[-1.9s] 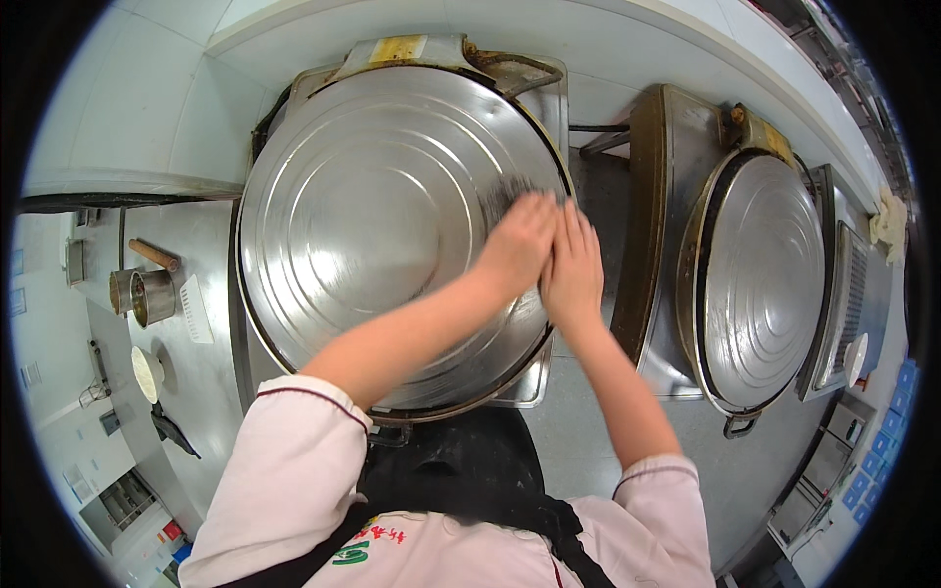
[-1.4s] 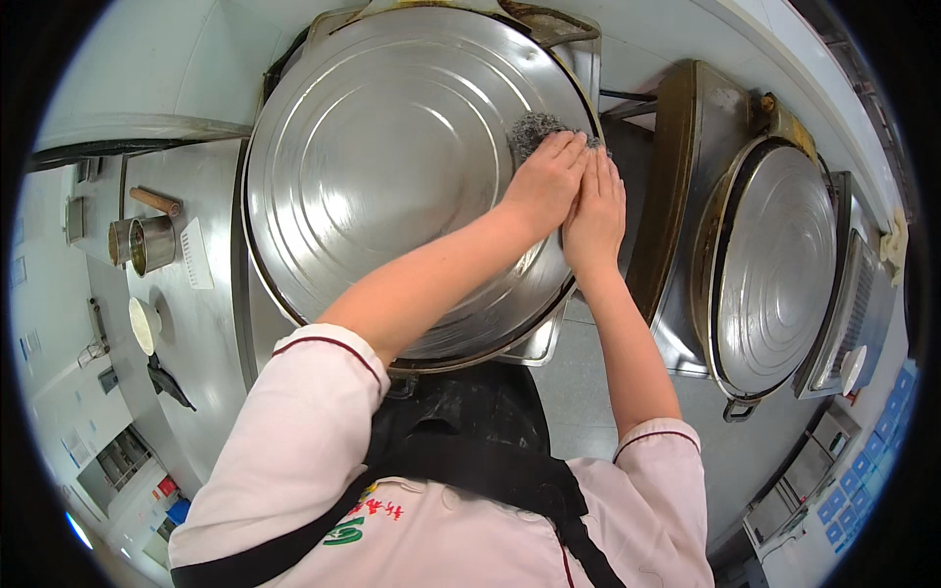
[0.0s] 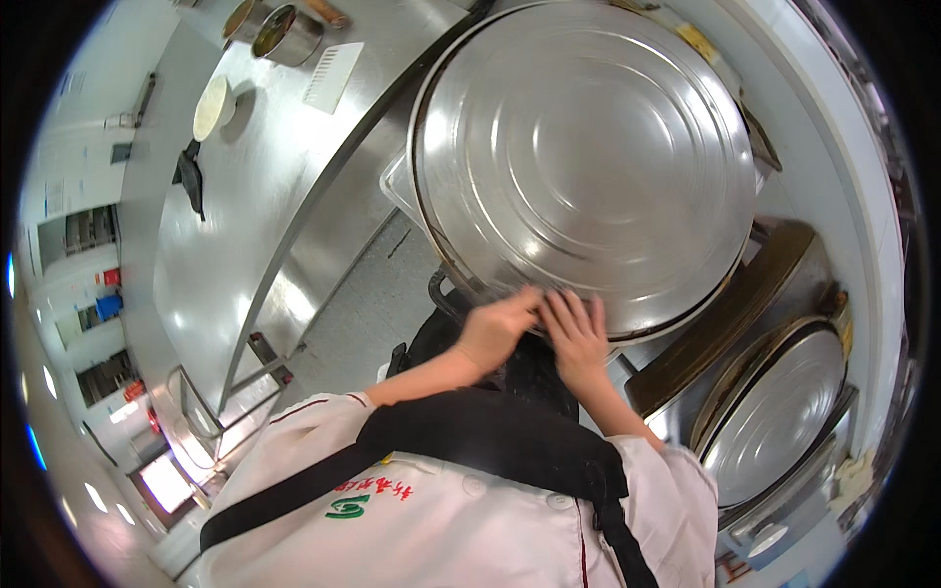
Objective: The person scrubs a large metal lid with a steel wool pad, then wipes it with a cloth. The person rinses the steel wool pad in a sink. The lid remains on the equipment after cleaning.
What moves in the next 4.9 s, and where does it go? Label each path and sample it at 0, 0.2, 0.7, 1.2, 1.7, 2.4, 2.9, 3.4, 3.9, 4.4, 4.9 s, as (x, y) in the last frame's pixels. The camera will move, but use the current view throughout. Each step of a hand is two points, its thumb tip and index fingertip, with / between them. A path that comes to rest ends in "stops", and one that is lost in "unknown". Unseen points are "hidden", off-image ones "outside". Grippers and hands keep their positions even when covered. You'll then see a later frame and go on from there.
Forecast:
steel wool pad: (535, 306) (563, 293) (470, 220) (444, 129) (457, 75) (454, 232) (421, 223) (362, 209) (343, 290) (348, 312) (373, 409)
dark grey and green cloth: (190, 178) (190, 178) (190, 178) (190, 178) (190, 178) (190, 178) (190, 178) (190, 178) (190, 178) (193, 191) (175, 273)
left hand: (526, 312)/(532, 308) (550, 299)/(556, 293) (458, 212)/(470, 207) (432, 133)/(433, 129) (449, 79)/(449, 78) (442, 233)/(439, 231) (549, 324)/(556, 322) (347, 214)/(335, 199) (272, 251)/(276, 226) (214, 212)/(209, 210) (116, 262)/(136, 245)
right hand: (555, 327)/(547, 295) (572, 311)/(567, 280) (481, 231)/(482, 195) (450, 154)/(446, 130) (451, 90)/(454, 75) (448, 259)/(452, 239) (521, 336)/(529, 325) (560, 387)/(580, 367) (345, 269)/(342, 259) (357, 292)/(356, 280) (397, 419)/(393, 388)

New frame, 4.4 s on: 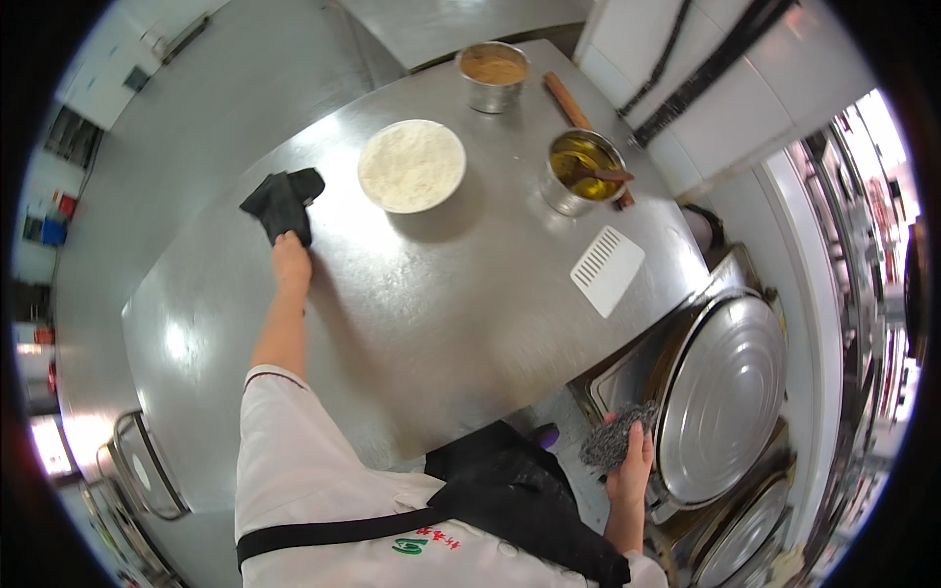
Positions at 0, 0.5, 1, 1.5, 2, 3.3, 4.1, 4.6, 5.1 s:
steel wool pad: (615, 438) (656, 494) (670, 587) (663, 574) (651, 581) outside (679, 583) outside outside
dark grey and green cloth: (284, 204) (393, 362) (767, 499) (716, 455) (761, 368) (729, 488) (739, 346) (714, 491) (673, 485)
left hand: (302, 246)/(295, 240) (316, 315)/(358, 299) (766, 524)/(763, 507) (699, 473)/(734, 442) (777, 377)/(789, 345) (700, 506)/(720, 499) (757, 351)/(765, 328) (678, 498)/(698, 497) (638, 501)/(653, 501)
right hand: (638, 426)/(626, 416) (678, 493)/(673, 478) outside/(686, 578) (674, 578)/(673, 567) (662, 587)/(658, 578) outside outside/(686, 582) outside/(696, 585) outside

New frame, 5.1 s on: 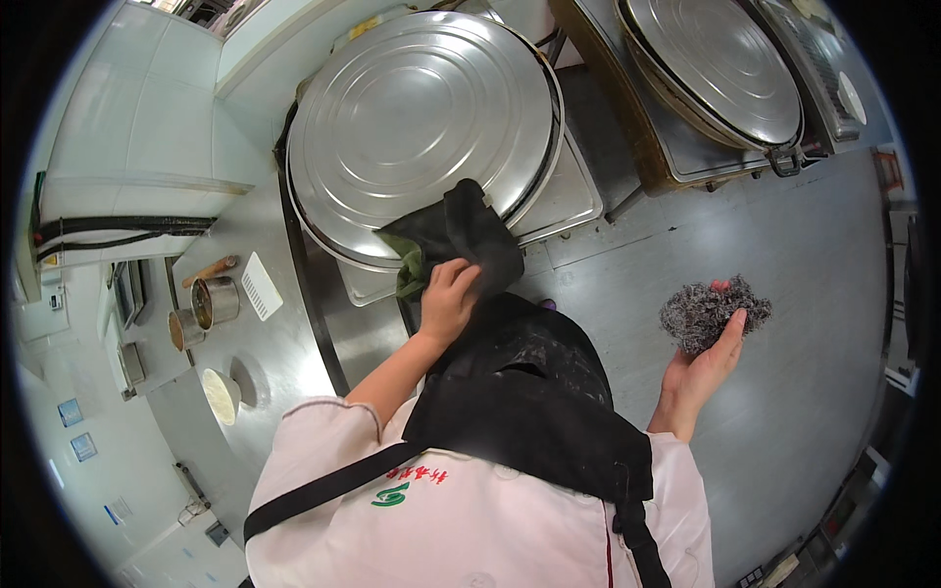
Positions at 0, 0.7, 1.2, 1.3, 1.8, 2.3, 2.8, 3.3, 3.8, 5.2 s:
steel wool pad: (712, 313) (734, 325) (727, 309) (729, 321) (708, 291) (730, 309) (739, 336) (774, 279) (774, 235) (790, 231)
dark grey and green cloth: (456, 243) (351, 316) (416, 183) (463, 151) (358, 55) (415, 213) (559, 95) (634, 78) (543, 19) (579, 31)
left hand: (470, 290)/(475, 272) (350, 337)/(345, 330) (460, 200)/(448, 175) (500, 178)/(499, 145) (385, 61)/(376, 48) (430, 244)/(430, 227) (520, 51)/(531, 62) (649, 100)/(645, 66) (554, 19)/(537, 3) (590, 43)/(585, 22)
right hand: (743, 310)/(729, 286) (766, 325)/(755, 298) (759, 312)/(749, 287) (756, 318)/(748, 297) (736, 283)/(727, 278) (760, 305)/(748, 287) (761, 346)/(758, 328) (793, 283)/(787, 274) (792, 234)/(783, 233) (808, 227)/(798, 225)

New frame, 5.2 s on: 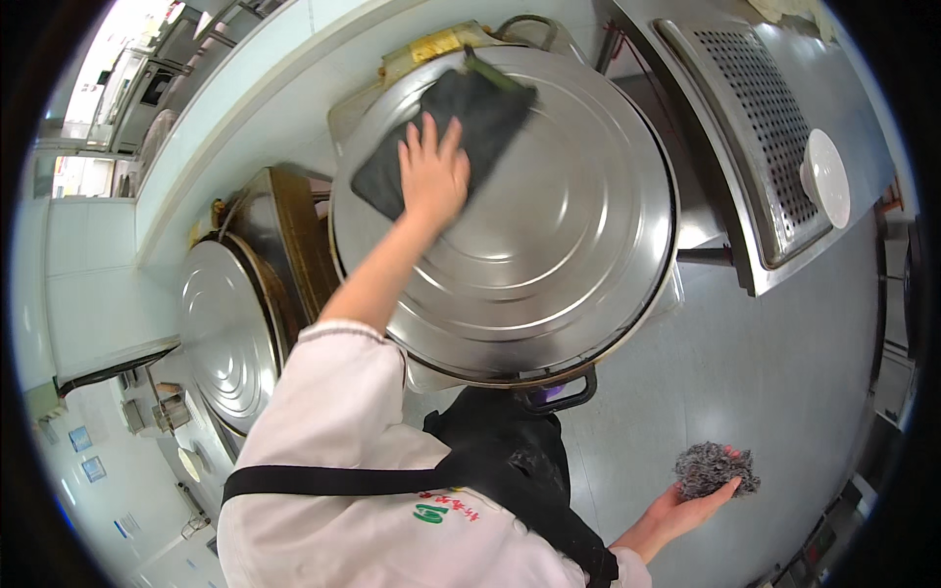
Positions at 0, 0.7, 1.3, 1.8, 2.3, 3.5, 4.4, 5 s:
steel wool pad: (715, 470) (703, 489) (723, 507) (724, 488) (720, 467) (514, 162) (499, 139) (526, 134)
dark grey and green cloth: (444, 143) (473, 68) (571, 306) (444, 259) (395, 225) (400, 217) (429, 268) (431, 271)
left hand: (462, 160)/(454, 124) (499, 71)/(483, 47) (571, 344)/(606, 328) (427, 276)/(424, 228) (396, 255)/(379, 220) (395, 261)/(372, 226) (433, 329)/(427, 309) (439, 327)/(431, 307)
right hand: (740, 479)/(738, 454) (728, 497)/(725, 477) (743, 524)/(747, 496) (748, 503)/(750, 474) (746, 477)/(743, 450) (480, 155)/(473, 143) (487, 130)/(490, 128) (507, 129)/(504, 122)

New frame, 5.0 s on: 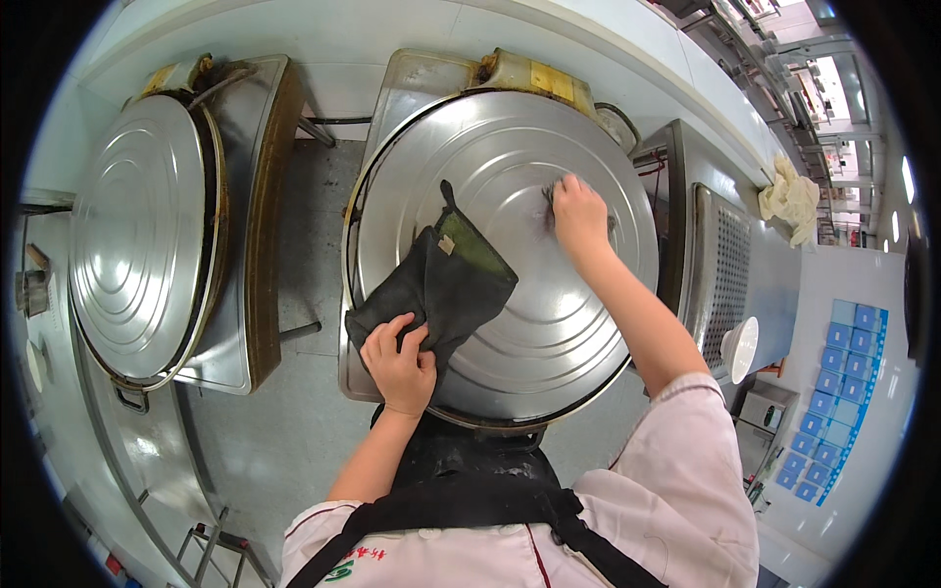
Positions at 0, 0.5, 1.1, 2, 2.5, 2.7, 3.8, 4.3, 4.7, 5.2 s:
steel wool pad: (573, 213) (569, 200) (570, 213) (542, 215) (580, 185) (557, 172) (579, 139) (586, 140) (521, 126) (631, 246)
dark grey and green cloth: (435, 291) (438, 290) (436, 291) (435, 285) (438, 290) (435, 287) (432, 290) (435, 289) (434, 290) (412, 180)
left hand: (419, 349)/(424, 329) (420, 350)/(425, 329) (419, 351)/(424, 330) (416, 349)/(422, 327) (418, 350)/(423, 328) (415, 350)/(419, 327) (417, 355)/(421, 335) (419, 355)/(423, 332) (421, 355)/(416, 329) (434, 184)/(408, 152)
right hand: (562, 199)/(562, 191) (560, 193)/(560, 187) (551, 195)/(551, 191) (510, 200)/(511, 191) (558, 166)/(559, 167) (550, 161)/(550, 157) (564, 125)/(565, 125) (566, 126)/(567, 125) (485, 107)/(481, 100) (658, 236)/(661, 216)

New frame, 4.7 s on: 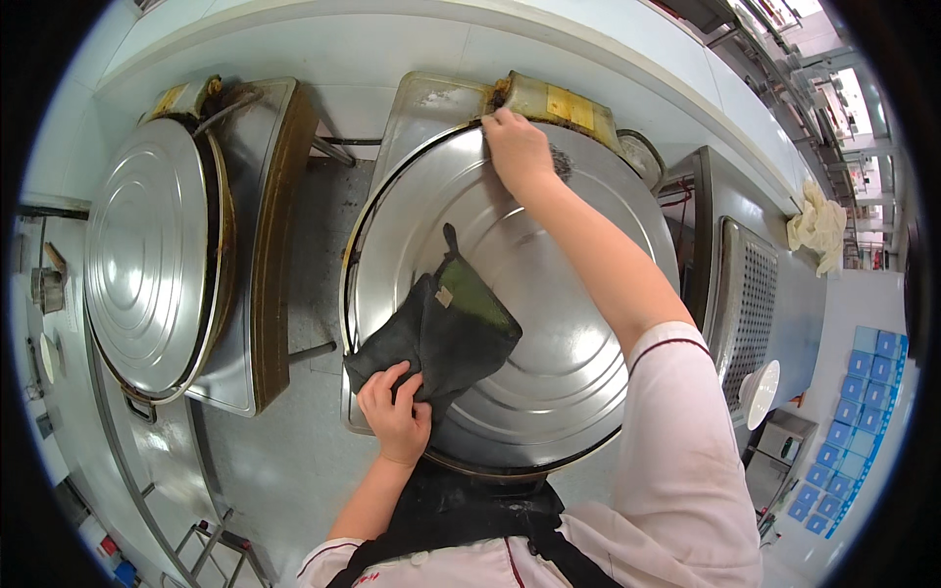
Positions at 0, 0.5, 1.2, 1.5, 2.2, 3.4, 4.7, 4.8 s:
steel wool pad: (538, 159) (651, 291) (665, 475) (647, 485) (640, 538) (618, 539) (221, 483) (218, 486)
dark grey and green cloth: (438, 335) (418, 220) (585, 377) (448, 284) (539, 236) (438, 389) (76, 378) (72, 368)
left hand: (422, 400)/(418, 375) (441, 224)/(414, 189) (584, 422)/(609, 404) (450, 319)/(463, 266) (566, 268)/(573, 220) (447, 413)/(465, 395) (73, 388)/(67, 387) (75, 379)/(67, 381)
right hand: (500, 138)/(496, 129) (681, 281)/(685, 258) (691, 472)/(695, 448) (675, 485)/(683, 459) (669, 544)/(678, 516) (640, 546)/(646, 514) (219, 488)/(227, 455) (221, 496)/(229, 466)

